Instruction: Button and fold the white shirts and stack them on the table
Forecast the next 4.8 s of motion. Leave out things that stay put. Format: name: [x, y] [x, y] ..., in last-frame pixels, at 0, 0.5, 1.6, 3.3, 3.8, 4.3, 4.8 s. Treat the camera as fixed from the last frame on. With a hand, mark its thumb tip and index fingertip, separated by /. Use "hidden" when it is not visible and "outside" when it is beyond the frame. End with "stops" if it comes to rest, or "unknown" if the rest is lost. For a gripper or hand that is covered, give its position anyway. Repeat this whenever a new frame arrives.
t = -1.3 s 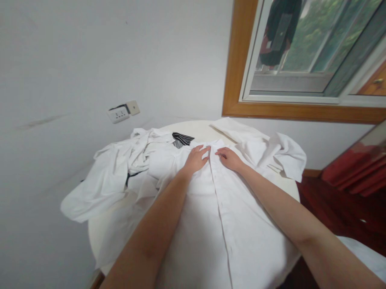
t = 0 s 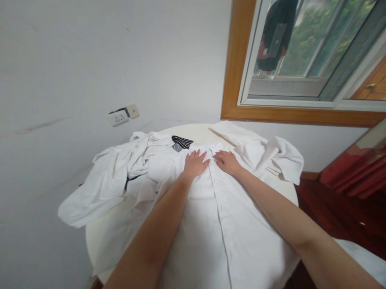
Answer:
white button-up shirt: [218, 209] [218, 210] [215, 213] [216, 213] [217, 214] [221, 217] [227, 222]
left hand: [209, 161]/[206, 153] [208, 160]/[205, 153] [153, 142]/[152, 148] [138, 144]/[122, 153] [197, 160]/[187, 166] unknown

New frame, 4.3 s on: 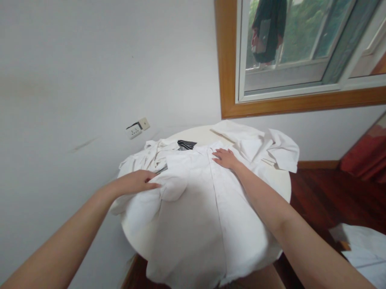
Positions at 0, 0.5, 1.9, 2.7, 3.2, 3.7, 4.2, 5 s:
right hand: [214, 159]/[213, 154] [214, 159]/[213, 154] [202, 175]/[192, 174] [244, 169]/[248, 170] [253, 169]/[249, 169] [262, 183]/[262, 184] [274, 179]/[275, 181] [268, 193]/[271, 201]

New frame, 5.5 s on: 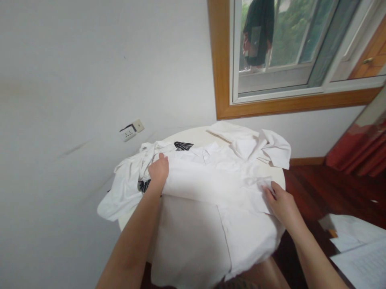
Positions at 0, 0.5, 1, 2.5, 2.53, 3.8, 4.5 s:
left hand: [166, 159]/[162, 159] [204, 176]/[206, 173] [208, 184]/[208, 172] [201, 180]/[200, 169] stops
right hand: [264, 188]/[269, 195] [263, 189]/[265, 190] [271, 184]/[278, 167] [242, 198]/[238, 187] [243, 190]/[239, 183] [234, 137]/[235, 142] [233, 148]/[229, 147]

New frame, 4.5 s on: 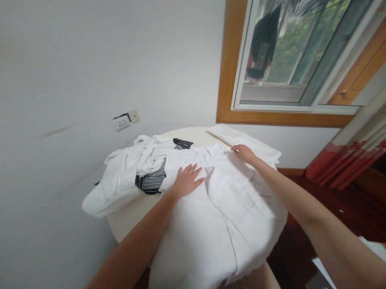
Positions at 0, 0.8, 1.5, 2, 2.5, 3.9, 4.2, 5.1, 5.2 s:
right hand: [235, 151]/[231, 149] [242, 148]/[242, 146] [242, 148]/[242, 147] [248, 146]/[250, 149] [243, 157]/[246, 156] [237, 150]/[239, 151] [238, 150]/[238, 150] stops

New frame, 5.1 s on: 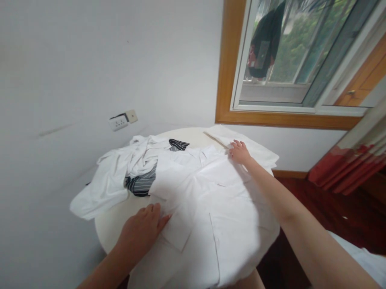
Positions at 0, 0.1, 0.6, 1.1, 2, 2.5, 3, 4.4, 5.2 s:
right hand: [232, 155]/[230, 154] [233, 153]/[232, 152] [234, 154]/[233, 153] [232, 154]/[232, 151] [225, 192]/[219, 189] [236, 191]/[225, 186] [249, 180]/[241, 175] [222, 163]/[228, 156] [209, 162]/[211, 155]

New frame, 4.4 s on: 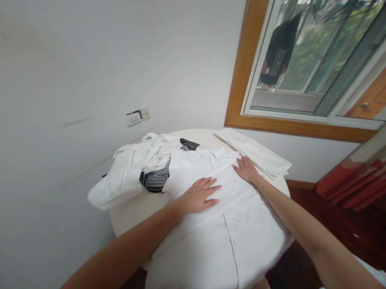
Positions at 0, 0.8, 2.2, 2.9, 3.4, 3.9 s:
left hand: [218, 203]/[221, 187] [217, 195]/[213, 178] [195, 162]/[190, 155] [195, 154]/[196, 151] [198, 152]/[191, 151] [200, 147]/[198, 147]
right hand: [233, 166]/[239, 160] [221, 164]/[222, 157] [222, 161]/[226, 156] [227, 150]/[228, 151] [223, 152]/[224, 152] [223, 150]/[223, 148]

